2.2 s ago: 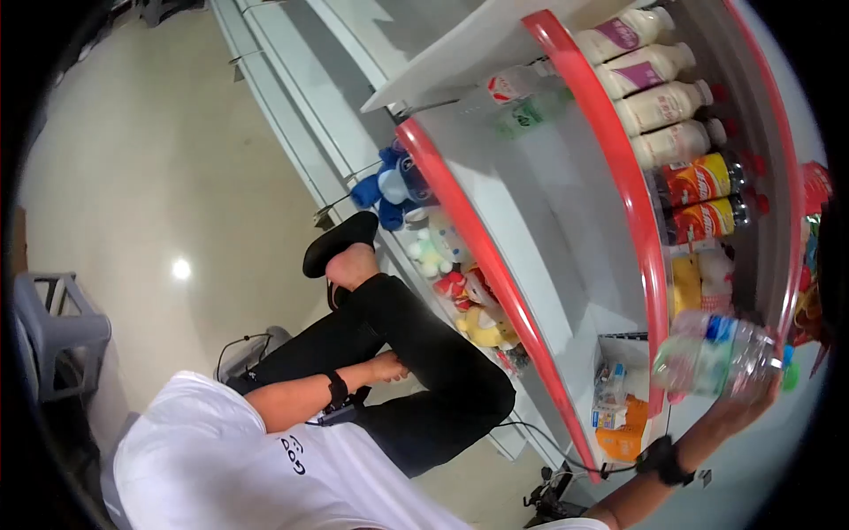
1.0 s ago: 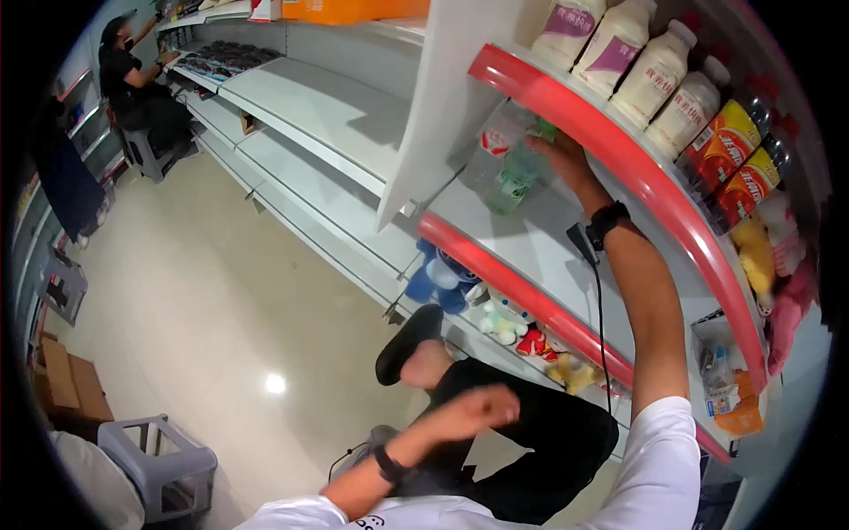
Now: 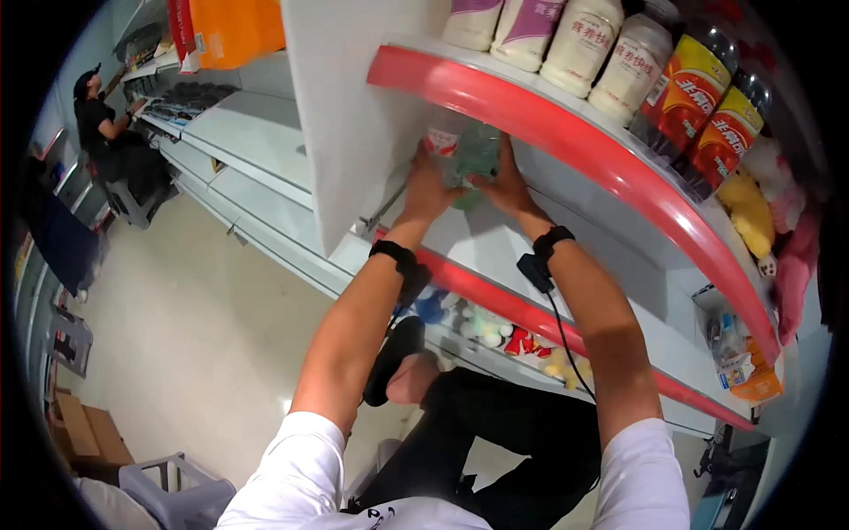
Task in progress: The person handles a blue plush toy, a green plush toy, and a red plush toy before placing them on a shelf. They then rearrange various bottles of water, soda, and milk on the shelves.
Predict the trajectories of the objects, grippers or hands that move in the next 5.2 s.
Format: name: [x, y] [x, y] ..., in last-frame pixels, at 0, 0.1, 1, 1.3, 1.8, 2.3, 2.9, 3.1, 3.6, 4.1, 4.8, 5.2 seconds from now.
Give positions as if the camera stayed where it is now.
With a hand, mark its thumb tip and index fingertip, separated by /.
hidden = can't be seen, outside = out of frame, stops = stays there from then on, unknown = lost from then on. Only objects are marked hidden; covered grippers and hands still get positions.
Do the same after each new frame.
left hand: [464, 192]/[420, 137] [465, 190]/[421, 136] [506, 411]/[517, 416] [516, 458]/[520, 460] [500, 443]/[503, 442] [500, 443]/[507, 437] [497, 443]/[504, 441] [499, 442]/[504, 438] [498, 442]/[504, 438] [499, 443]/[503, 442] [509, 452]/[509, 452] [509, 451]/[510, 451]
right hand: [468, 176]/[496, 119] [465, 178]/[498, 124] [595, 333]/[600, 329] [593, 334]/[596, 330] stops

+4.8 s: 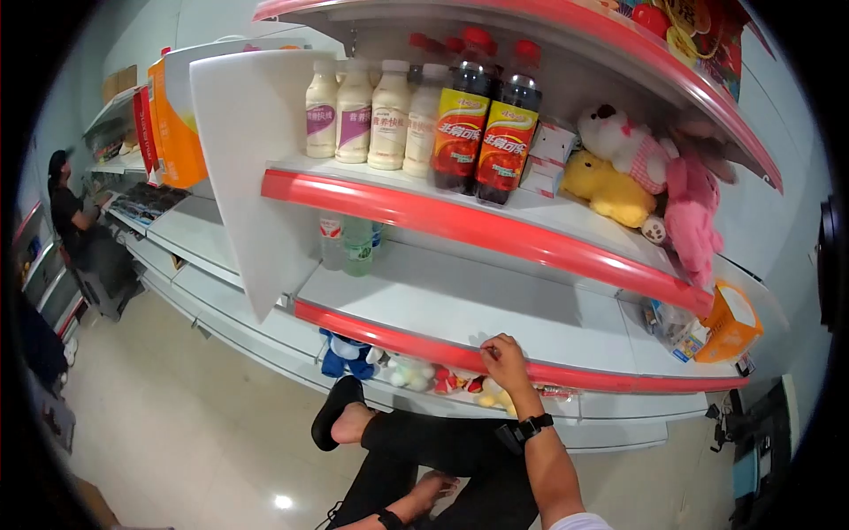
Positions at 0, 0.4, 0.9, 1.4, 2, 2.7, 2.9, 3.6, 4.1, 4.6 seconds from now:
pair of cream-label milk bottles: [405, 123] [405, 123] [405, 123] [405, 123] [405, 123] [405, 123] [405, 123] [407, 126] [393, 128] [358, 123]
right hand: [484, 349]/[485, 345] [483, 349]/[484, 345] [483, 349]/[484, 346] [482, 349]/[483, 346] [481, 349]/[482, 346] [361, 248]/[363, 226] [331, 89]/[354, 69] [362, 66]/[391, 61] [360, 66]/[403, 59] [342, 48]/[367, 36]

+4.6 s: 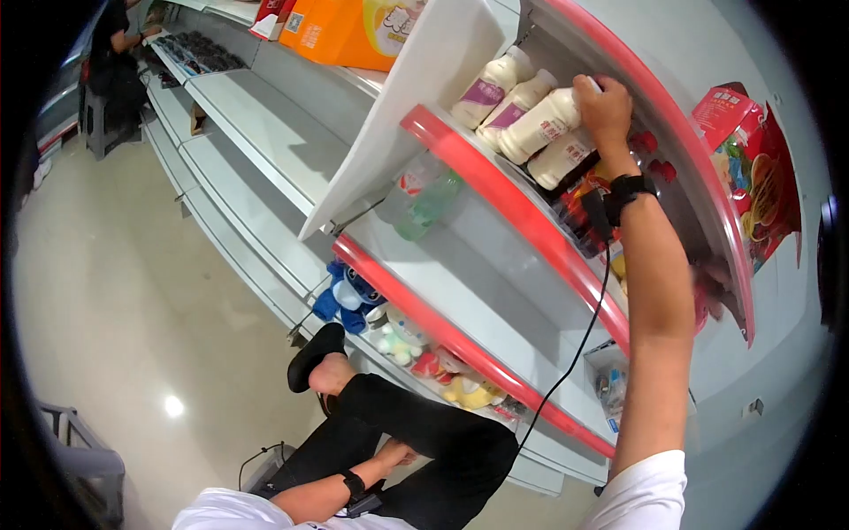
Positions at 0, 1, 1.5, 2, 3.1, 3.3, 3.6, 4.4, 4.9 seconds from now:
pair of cream-label milk bottles: [550, 139] [476, 269] [465, 232] [461, 214] stops
right hand: [576, 74]/[588, 76] [483, 238]/[497, 232] [471, 203]/[486, 199] [480, 180]/[480, 167] [486, 231]/[494, 201] [486, 236]/[495, 206] [460, 299]/[469, 283] [508, 51]/[524, 44] [521, 47]/[536, 44]

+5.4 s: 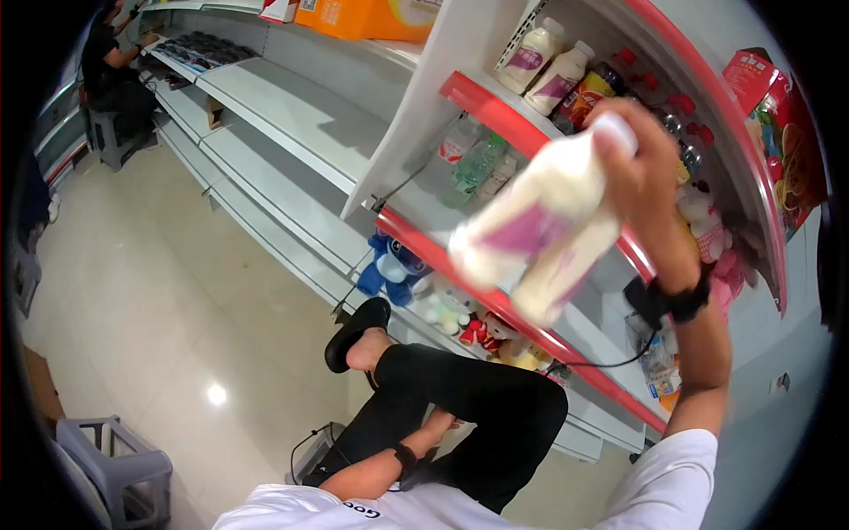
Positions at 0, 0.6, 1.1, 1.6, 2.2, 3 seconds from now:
pair of purple-label milk bottles: [547, 232] [525, 233] [502, 195] [504, 191] [494, 205] [504, 185]
right hand: [588, 133]/[592, 118] [523, 196]/[536, 182] [500, 163]/[512, 149] [518, 188]/[525, 160] [516, 200]/[531, 164] [542, 22]/[557, 14]

